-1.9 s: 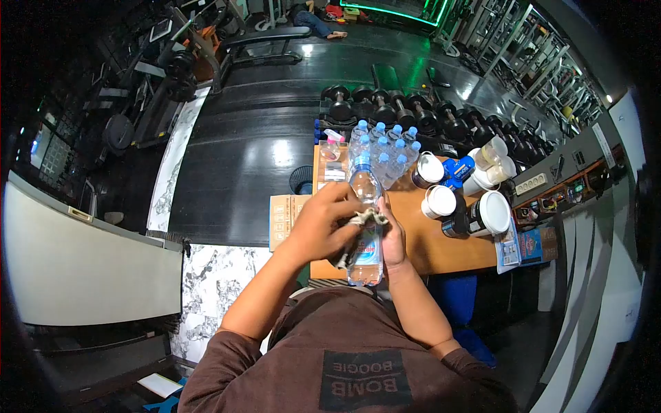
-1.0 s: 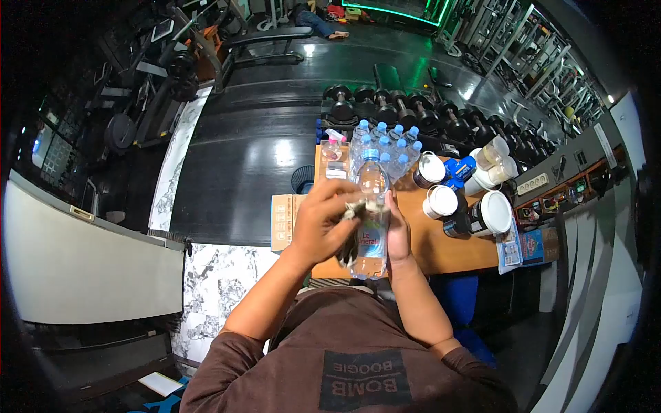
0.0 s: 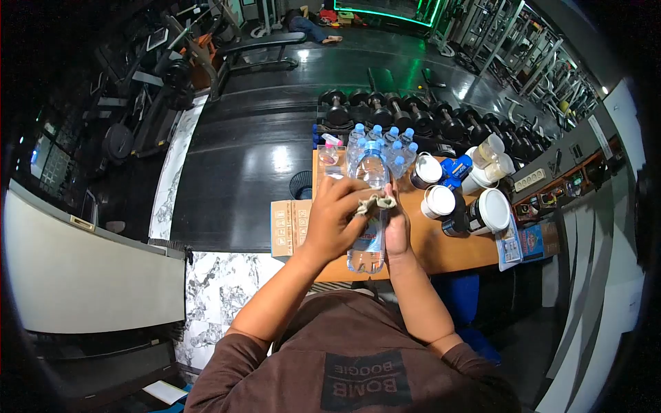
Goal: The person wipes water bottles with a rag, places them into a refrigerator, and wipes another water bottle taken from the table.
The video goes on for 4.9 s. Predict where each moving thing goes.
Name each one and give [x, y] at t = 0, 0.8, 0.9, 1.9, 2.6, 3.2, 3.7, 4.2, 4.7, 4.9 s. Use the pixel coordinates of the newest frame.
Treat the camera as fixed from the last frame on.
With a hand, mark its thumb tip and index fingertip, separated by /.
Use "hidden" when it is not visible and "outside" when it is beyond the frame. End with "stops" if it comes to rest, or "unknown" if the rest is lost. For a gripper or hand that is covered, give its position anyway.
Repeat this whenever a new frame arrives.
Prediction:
beige rag: [374, 204] [377, 226] [376, 251] [327, 240] [335, 167] [378, 198] [364, 180] [371, 207] [373, 220] [362, 202]
clear water bottle with blue cap: [369, 213] [379, 207] [384, 203] [378, 201] [360, 226] [369, 223] [365, 227] [373, 220] stops
left hand: [362, 210]/[378, 191] [357, 234]/[385, 218] [360, 255]/[387, 241] [321, 239]/[331, 222] [336, 144]/[342, 136] [366, 205]/[391, 195] [359, 185]/[378, 171] [357, 210]/[383, 202] [359, 221]/[377, 212] [353, 214]/[373, 196]
right hand: [392, 184]/[377, 166] [399, 181]/[382, 171] [401, 179]/[381, 172] [396, 188]/[391, 158] [383, 195]/[348, 203] [387, 196]/[361, 195] [384, 200]/[359, 186] [390, 197]/[373, 185] [393, 189]/[378, 172] [394, 190]/[370, 185]

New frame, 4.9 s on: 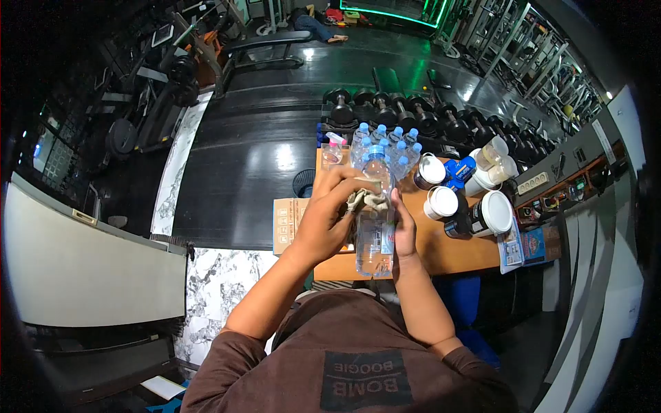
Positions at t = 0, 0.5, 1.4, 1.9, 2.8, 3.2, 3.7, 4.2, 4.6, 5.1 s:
beige rag: [366, 200] [380, 251] [364, 223] [356, 246] [370, 199] [354, 246] [316, 205] [336, 170] [380, 196] [368, 167]
clear water bottle with blue cap: [375, 216] [385, 204] [383, 205] [386, 206] [370, 218] [384, 209] [385, 210] [371, 227] [376, 223] [367, 231]
left hand: [356, 212]/[377, 195] [362, 254]/[392, 243] [347, 234]/[376, 218] [338, 250]/[371, 241] [354, 207]/[378, 190] [339, 250]/[363, 243] [310, 206]/[326, 186] [337, 168]/[349, 150] [366, 207]/[389, 190] [364, 171]/[377, 153]
right hand: [397, 190]/[373, 183] [407, 181]/[376, 183] [408, 178]/[377, 181] [405, 180]/[372, 187] [388, 195]/[376, 177] [402, 185]/[376, 187] [404, 188]/[375, 193] [395, 196]/[356, 204] [394, 196]/[368, 194] [386, 199]/[351, 207]

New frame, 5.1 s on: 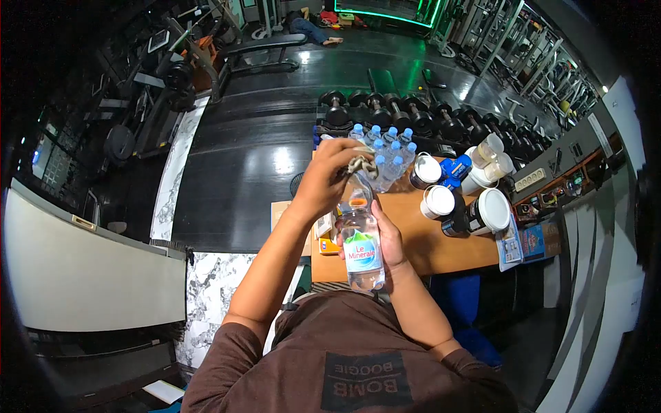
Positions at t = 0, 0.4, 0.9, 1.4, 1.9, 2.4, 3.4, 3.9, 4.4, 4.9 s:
beige rag: [359, 166] [365, 207] [361, 186] [357, 175] [361, 206] [375, 234] [371, 203] [351, 222] [333, 249] [321, 215]
clear water bottle with blue cap: [360, 230] [372, 220] [365, 226] [370, 217] [374, 214] [379, 202] stops
left hand: [356, 171]/[368, 152] [355, 214]/[375, 202] [353, 196]/[371, 176] [343, 184]/[370, 163] [347, 216]/[374, 203] [356, 233]/[380, 226] [353, 210]/[380, 196] [343, 233]/[361, 219] [320, 259]/[342, 252] [309, 226]/[327, 206]
right hand: [379, 198]/[344, 207] [395, 191]/[364, 191] [387, 197]/[359, 196] [386, 190]/[369, 176] [391, 188]/[370, 177] [396, 177]/[366, 180] [401, 173]/[373, 169] [394, 177]/[375, 170] [400, 179]/[373, 170] [398, 186]/[379, 168]

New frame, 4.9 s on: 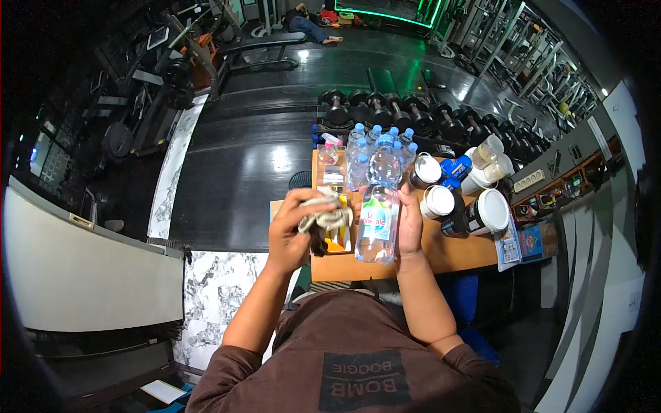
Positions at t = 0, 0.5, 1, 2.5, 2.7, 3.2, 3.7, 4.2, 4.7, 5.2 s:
beige rag: [325, 216] [358, 216] [344, 254] [245, 334] [230, 320] [248, 339] [279, 333] [283, 330] [283, 327] [279, 323]
clear water bottle with blue cap: [380, 202] [399, 236] [382, 280] [236, 369] [221, 356] [238, 370] [275, 361] [290, 386] [308, 403] [310, 409]
left hand: [313, 226]/[331, 206] [360, 208]/[366, 198] [349, 251]/[362, 245] [252, 341]/[258, 346] [239, 327]/[242, 333] [255, 344]/[261, 347] [286, 335]/[288, 337] [292, 331]/[292, 331] [291, 328]/[292, 329] [287, 324]/[287, 325]
right hand: [403, 187]/[383, 168] [418, 226]/[411, 204] [403, 282]/[410, 258] [237, 379]/[262, 392] [221, 366]/[245, 381] [237, 368]/[253, 388] [276, 355]/[280, 369] [293, 379]/[291, 392] [312, 401]/[303, 410] [316, 402]/outside

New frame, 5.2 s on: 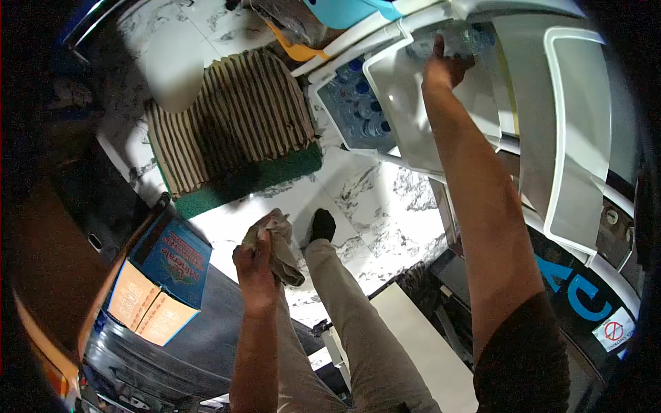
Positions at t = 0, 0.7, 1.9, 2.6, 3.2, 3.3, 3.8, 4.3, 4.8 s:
beige rag: [279, 248] outside hidden hidden hidden hidden hidden hidden hidden
left hand: [263, 230]/[271, 217] outside unknown
right hand: [430, 34]/[470, 53] [476, 339]/[477, 274] unknown

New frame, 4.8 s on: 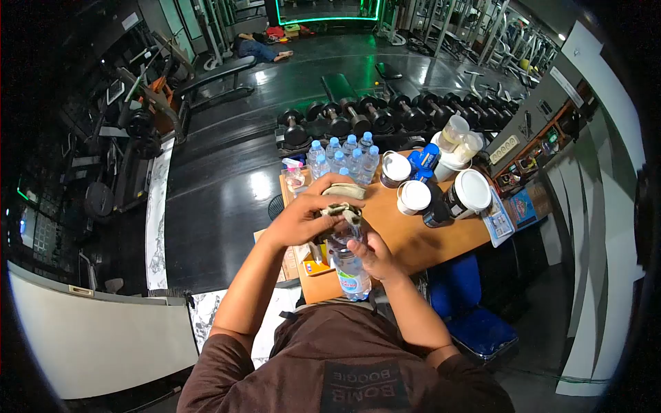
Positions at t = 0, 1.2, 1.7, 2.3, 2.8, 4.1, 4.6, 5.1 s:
beige rag: [342, 204] [332, 189] [319, 190] [331, 202] [343, 223] [334, 205] [356, 241] [355, 236]
clear water bottle with blue cap: [349, 256] [339, 247] [331, 247] [336, 255] [341, 248] [345, 255] [348, 241] [348, 235]
left hand: [340, 216]/[359, 200] [335, 195]/[341, 181] [324, 198]/[328, 183] [322, 211]/[336, 182] [327, 246]/[341, 209] [320, 222]/[336, 189] [335, 259]/[358, 236] [334, 252]/[351, 230]
right hand: [348, 240]/[340, 219] [343, 224]/[329, 212] [320, 236]/[325, 208] [345, 223]/[332, 204] [356, 226]/[342, 209] [353, 228]/[341, 208] [360, 219]/[348, 201] [351, 216]/[349, 198]

